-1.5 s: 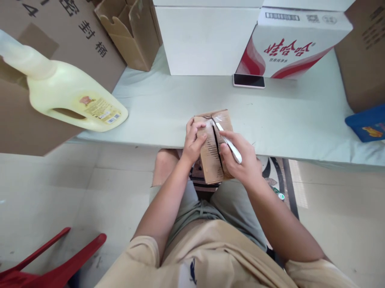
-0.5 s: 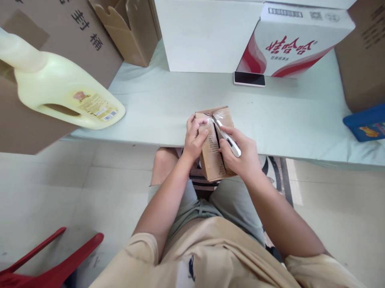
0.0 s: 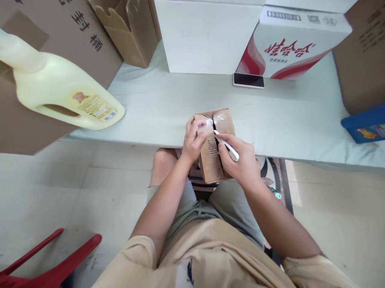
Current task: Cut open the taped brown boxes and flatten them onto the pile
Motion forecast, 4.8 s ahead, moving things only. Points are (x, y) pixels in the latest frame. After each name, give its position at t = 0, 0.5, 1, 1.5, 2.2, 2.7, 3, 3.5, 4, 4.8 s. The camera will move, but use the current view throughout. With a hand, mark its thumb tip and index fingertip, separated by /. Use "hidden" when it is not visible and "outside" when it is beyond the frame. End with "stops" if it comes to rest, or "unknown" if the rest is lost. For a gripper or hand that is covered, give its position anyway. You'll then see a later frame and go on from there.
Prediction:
small brown taped box: (215, 146) (208, 140) (207, 122) (196, 129) (195, 140) (202, 137) (203, 141) (201, 165) (200, 157) (332, 124)
white utility knife: (228, 147) (255, 147) (245, 137) stops
left hand: (206, 133)/(206, 125) (190, 127)/(188, 122) (179, 134)/(183, 134) (178, 152)/(171, 147) (156, 164)/(158, 151) (170, 165)/(175, 155) (172, 170)/(177, 167) (168, 148)/(169, 148) (169, 146)/(172, 149) (243, 221)/(246, 217)
right hand: (220, 144)/(214, 138) (246, 151)/(246, 147) (235, 152)/(234, 139) (222, 160)/(220, 146) (217, 167)/(222, 155) (228, 161)/(230, 155) (237, 153)/(232, 153) (248, 167)/(238, 164) (248, 167)/(242, 161) (330, 144)/(331, 153)

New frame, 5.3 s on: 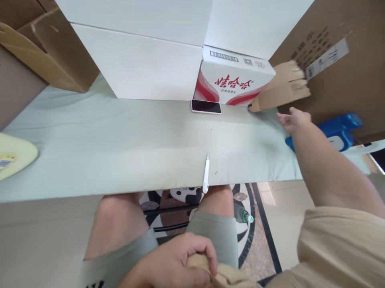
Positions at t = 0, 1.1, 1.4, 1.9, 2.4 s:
small brown taped box: (281, 88) (267, 102) stops
long brown taped box: (54, 52) (54, 52) (47, 63) (154, 189) (170, 187)
left hand: outside/(207, 279) (119, 256)/(134, 242) (126, 221)/(132, 218) (66, 224)/(71, 190) (122, 198)/(123, 190)
right hand: (288, 110)/(287, 109) (34, 72)/(32, 69) (57, 91)/(54, 85) (192, 200)/(199, 195) (199, 196)/(211, 172)

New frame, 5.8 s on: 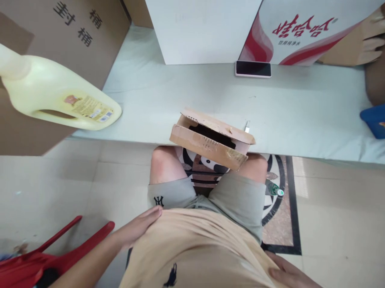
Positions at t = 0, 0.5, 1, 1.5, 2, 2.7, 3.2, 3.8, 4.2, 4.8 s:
white utility knife: (247, 128) (247, 128) (247, 128) (247, 128) (247, 128) (247, 128) (247, 128) (247, 128) (245, 149) (267, 109)
long brown taped box: (212, 139) (212, 139) (212, 139) (215, 120) (211, 114) (192, 87) (206, 115) (208, 111) (206, 111) (219, 107)

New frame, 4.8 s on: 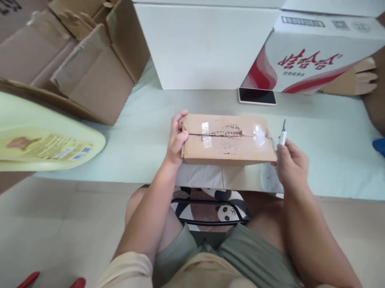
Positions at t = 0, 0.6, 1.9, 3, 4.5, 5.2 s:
white utility knife: (282, 141) (244, 145) (283, 141) (284, 143) (277, 154) (277, 154)
long brown taped box: (227, 139) (224, 141) (228, 140) (232, 141) (233, 116) (209, 118)
left hand: (186, 134)/(185, 114) (188, 138)/(185, 114) (191, 145)/(197, 132) (193, 143)/(201, 132) (191, 130)/(195, 132) (199, 138)/(194, 128)
right hand: (278, 144)/(275, 145) (251, 151)/(243, 149) (298, 145)/(296, 140) (302, 144)/(302, 143) (256, 155)/(247, 137) (273, 152)/(264, 136)

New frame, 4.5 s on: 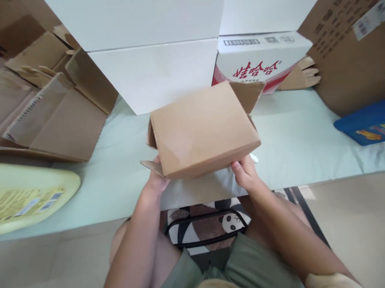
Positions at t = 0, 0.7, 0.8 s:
long brown taped box: (203, 130) (185, 135) (190, 140)
left hand: (162, 154)/(171, 152) (173, 159)/(171, 148) (164, 151)/(170, 149)
right hand: (230, 164)/(220, 146) (244, 157)/(234, 143) (250, 154)/(245, 137)

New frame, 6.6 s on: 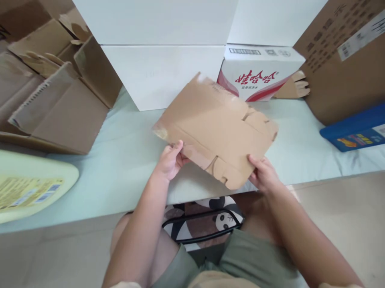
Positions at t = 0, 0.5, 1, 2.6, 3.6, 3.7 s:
long brown taped box: (215, 130) (358, 88) hidden (292, 89) stops
brown box with notched flaps: (51, 108) (51, 108) (51, 108) (118, 125) (205, 164) (206, 165)
left hand: (184, 140)/(184, 143) (190, 145)/(189, 151) (192, 142)/(192, 149) (69, 182)/(55, 184) unknown
right hand: (248, 156)/(249, 164) (343, 122)/(339, 122) unknown

